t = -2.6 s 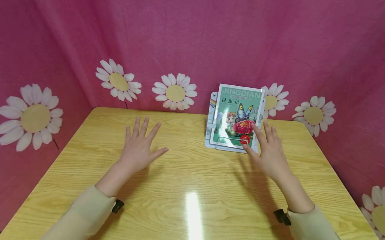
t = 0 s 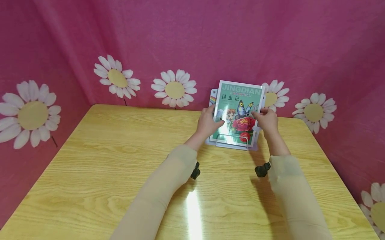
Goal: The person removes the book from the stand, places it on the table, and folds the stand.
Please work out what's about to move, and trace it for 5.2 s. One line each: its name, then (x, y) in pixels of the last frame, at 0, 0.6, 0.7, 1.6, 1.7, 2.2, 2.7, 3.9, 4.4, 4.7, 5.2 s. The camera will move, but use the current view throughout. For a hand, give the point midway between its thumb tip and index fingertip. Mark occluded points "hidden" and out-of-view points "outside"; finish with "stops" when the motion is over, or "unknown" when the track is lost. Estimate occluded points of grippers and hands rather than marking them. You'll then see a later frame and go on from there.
green illustrated book: (238, 114) (237, 114) (238, 114) (239, 109) (239, 108) (242, 101) (246, 92) (239, 85) (234, 88) (228, 91) (213, 102)
left hand: (221, 112) (220, 113) (220, 113) (222, 107) (221, 106) (222, 101) (223, 95) (213, 85) (206, 86) (199, 88) (185, 99)
right hand: (256, 111) (258, 114) (258, 114) (260, 108) (260, 106) (262, 100) (265, 93) (261, 86) (258, 90) (253, 93) (241, 100)

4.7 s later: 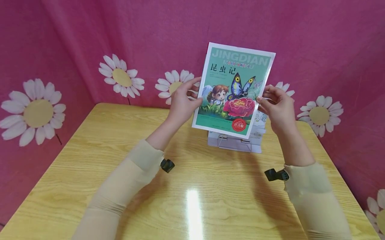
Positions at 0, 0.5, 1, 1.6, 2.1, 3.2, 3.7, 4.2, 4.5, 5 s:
green illustrated book: (233, 92) (217, 103) (204, 117) (189, 134) (180, 142) (165, 146) (160, 147) (156, 144) (155, 143) (153, 143)
left hand: (204, 89) (190, 100) (178, 114) (167, 130) (159, 138) (148, 142) (144, 142) (142, 139) stops
right hand: (258, 94) (246, 102) (233, 113) (217, 128) (206, 136) (190, 143) (185, 144) (182, 140) (181, 139) (178, 140)

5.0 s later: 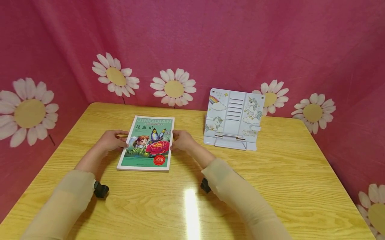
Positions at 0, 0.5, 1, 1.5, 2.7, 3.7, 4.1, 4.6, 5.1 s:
left hand: (135, 138) (133, 137) (141, 129) (155, 126) (201, 131) (214, 125) (214, 121) (212, 117) (211, 116)
right hand: (174, 139) (175, 138) (181, 137) (195, 128) (249, 117) (261, 118) stops

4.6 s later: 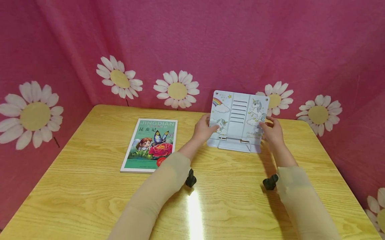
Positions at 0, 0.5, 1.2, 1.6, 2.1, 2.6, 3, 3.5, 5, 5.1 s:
lavender unicorn book stand: (238, 121) (238, 121) (238, 121) (237, 121) (236, 123) (235, 123) (234, 124) (233, 126) (229, 132) (229, 132)
left hand: (216, 119) (214, 118) (213, 117) (213, 118) (212, 120) (212, 122) (211, 123) (209, 123) (207, 135) (208, 135)
right hand: (263, 119) (262, 119) (262, 119) (261, 119) (260, 119) (259, 119) (258, 119) (256, 120) (250, 121) (250, 121)

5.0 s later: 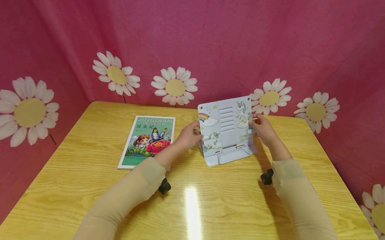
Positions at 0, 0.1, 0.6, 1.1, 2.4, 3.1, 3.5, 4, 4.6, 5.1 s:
lavender unicorn book stand: (227, 129) (227, 130) (226, 131) (225, 133) (223, 134) (221, 134) stops
left hand: (205, 132) (206, 133) (205, 136) (204, 139) (199, 135) (198, 120) (199, 120) (198, 122) (198, 123) (198, 125)
right hand: (248, 119) (248, 119) (246, 119) (244, 119) (240, 118) (233, 122) (232, 123) (232, 122) stops

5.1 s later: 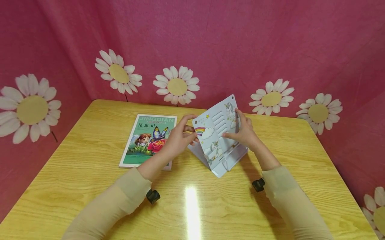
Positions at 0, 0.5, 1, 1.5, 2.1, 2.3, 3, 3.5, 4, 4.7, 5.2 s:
lavender unicorn book stand: (221, 135) (220, 135) (220, 135) (219, 134) (219, 135) (219, 136) (217, 136) (217, 136) (217, 136) (214, 135) (213, 134)
left hand: (199, 125) (200, 126) (200, 127) (201, 129) (202, 132) stops
right hand: (231, 121) (229, 121) (227, 121) (226, 121) (225, 121) (224, 121) (223, 124) (221, 133) (220, 134) (219, 133) (217, 133)

